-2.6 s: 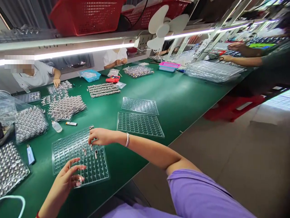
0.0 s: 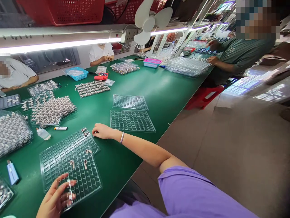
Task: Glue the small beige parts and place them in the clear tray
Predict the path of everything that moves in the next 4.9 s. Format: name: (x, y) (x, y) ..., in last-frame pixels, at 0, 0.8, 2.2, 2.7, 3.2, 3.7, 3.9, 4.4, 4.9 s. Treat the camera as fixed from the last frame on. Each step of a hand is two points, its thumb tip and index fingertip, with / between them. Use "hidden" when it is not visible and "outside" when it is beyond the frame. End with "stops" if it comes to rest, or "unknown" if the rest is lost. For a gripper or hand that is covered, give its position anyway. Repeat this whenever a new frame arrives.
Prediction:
clear plastic tray: (81, 177) (81, 175) (79, 177) (79, 176) (77, 178) (80, 177) (82, 178) (79, 179) (75, 183)
small beige part: (85, 164) (85, 164) (85, 164) (85, 153) (89, 148) hidden hidden hidden hidden
small beige part: (72, 164) (72, 164) (72, 164) (72, 164) (72, 164) (72, 164) (71, 166) (74, 136) hidden
left hand: (70, 181)/(67, 173) (70, 180)/(67, 173) (68, 182)/(65, 175) (69, 183)/(66, 175) (66, 186)/(63, 178) (68, 184)/(66, 177) (70, 182)/(68, 175) (67, 183)/(65, 176) (62, 188)/(60, 181)
right hand: (94, 135)/(93, 136) (86, 152)/(85, 151) (84, 157)/(82, 157) (88, 149)/(84, 153) (96, 146)/(94, 153) (80, 155)/(78, 157) (70, 166)/(73, 162) (78, 137)/(75, 141) (82, 136)/(79, 139)

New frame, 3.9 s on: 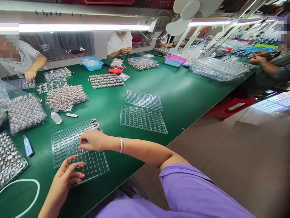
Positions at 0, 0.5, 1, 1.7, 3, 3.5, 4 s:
clear plastic tray: (89, 162) (86, 162) (82, 164) (73, 157) hidden hidden hidden
small beige part: (81, 149) (86, 122) hidden hidden hidden hidden hidden
left hand: (79, 162)/(76, 157) (76, 163)/(73, 157) (71, 166)/(68, 160) (63, 162)/(59, 158) unknown
right hand: (79, 149)/(82, 146) (87, 124)/(85, 127) (91, 124)/(88, 127) (89, 123)/(87, 125) (140, 125)/(136, 125) (125, 94)/(125, 92) (120, 82)/(121, 81)

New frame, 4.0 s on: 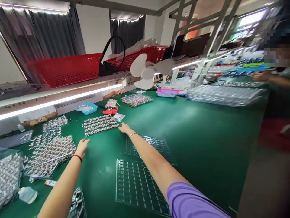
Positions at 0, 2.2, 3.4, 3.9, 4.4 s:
tray filled with rows of beige parts: (101, 124) (109, 140) hidden hidden hidden
right hand: (118, 127)/(119, 125) (128, 132)/(128, 132) unknown

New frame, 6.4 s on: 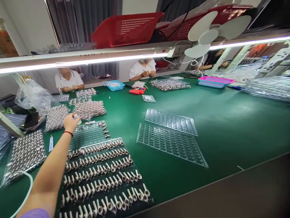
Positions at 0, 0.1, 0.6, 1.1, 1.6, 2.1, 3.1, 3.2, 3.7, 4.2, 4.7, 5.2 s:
small translucent glue bottle: (77, 119) (81, 118) (109, 133) (138, 138) (132, 137) (134, 139) stops
light blue utility knife: (51, 144) (51, 144) (54, 141) (56, 138) (58, 136) (61, 144) (47, 148) (48, 148) (56, 149) (58, 147) (73, 169) (134, 175)
small white lighter: (90, 122) (90, 122) (90, 122) (90, 122) (90, 122) (90, 122) (91, 123) (91, 123) (102, 116) (118, 107) (155, 148) (156, 147)
left hand: (80, 116)/(77, 114) (85, 116)/(80, 114) (78, 129)/(74, 130) (56, 133)/(52, 132) (62, 134)/(56, 138) (60, 144)/(59, 145) (54, 146)/(56, 148) (54, 146)/(56, 148) (61, 146)/(67, 147) (61, 145)/(64, 147) (75, 166)/(72, 160) (86, 163)/(84, 163)

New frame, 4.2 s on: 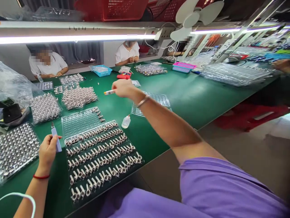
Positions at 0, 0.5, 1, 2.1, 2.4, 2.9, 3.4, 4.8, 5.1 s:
small translucent glue bottle: (126, 122) (126, 122) (126, 122) (126, 122) (126, 122) (126, 121) (131, 128) hidden (101, 97)
light blue utility knife: (56, 137) (80, 152) (140, 145) (158, 129) (151, 118) (133, 116) (133, 116) hidden hidden
small white lighter: (110, 92) (144, 125) stops
left hand: (57, 135)/(59, 138) (80, 150)/(75, 147) (89, 147)/(86, 148) (83, 133)/(77, 140) (82, 133)/(77, 140) (81, 134)/(77, 141) (80, 134)/(76, 140) (76, 135)/(73, 142) (75, 133)/(73, 138)
right hand: (113, 93)/(113, 92) (142, 128)/(139, 127) (128, 150)/(122, 147) (142, 132)/(135, 130) (139, 122)/(135, 116) (125, 125)/(124, 119) (128, 133)/(127, 129) unknown

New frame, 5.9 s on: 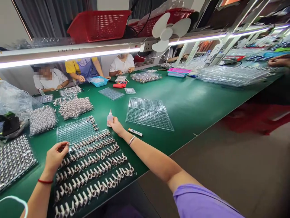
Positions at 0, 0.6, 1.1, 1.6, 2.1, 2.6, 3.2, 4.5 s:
small translucent glue bottle: (110, 119) (97, 106) (97, 106) (101, 108) (115, 121) (115, 120) (115, 119) (125, 137)
small beige part: (66, 145) (62, 128) (64, 119) (65, 127) (66, 138) (66, 148) (69, 150) (49, 176)
left hand: (70, 146)/(69, 145) (62, 125)/(63, 126) (63, 113)/(63, 115) unknown
right hand: (108, 119)/(108, 118) (95, 105)/(95, 105) (95, 104)/(95, 105) (100, 107)/(99, 108) (113, 118)/(113, 120) (113, 118)/(113, 120) (112, 118)/(113, 119) (124, 136)/(122, 136)

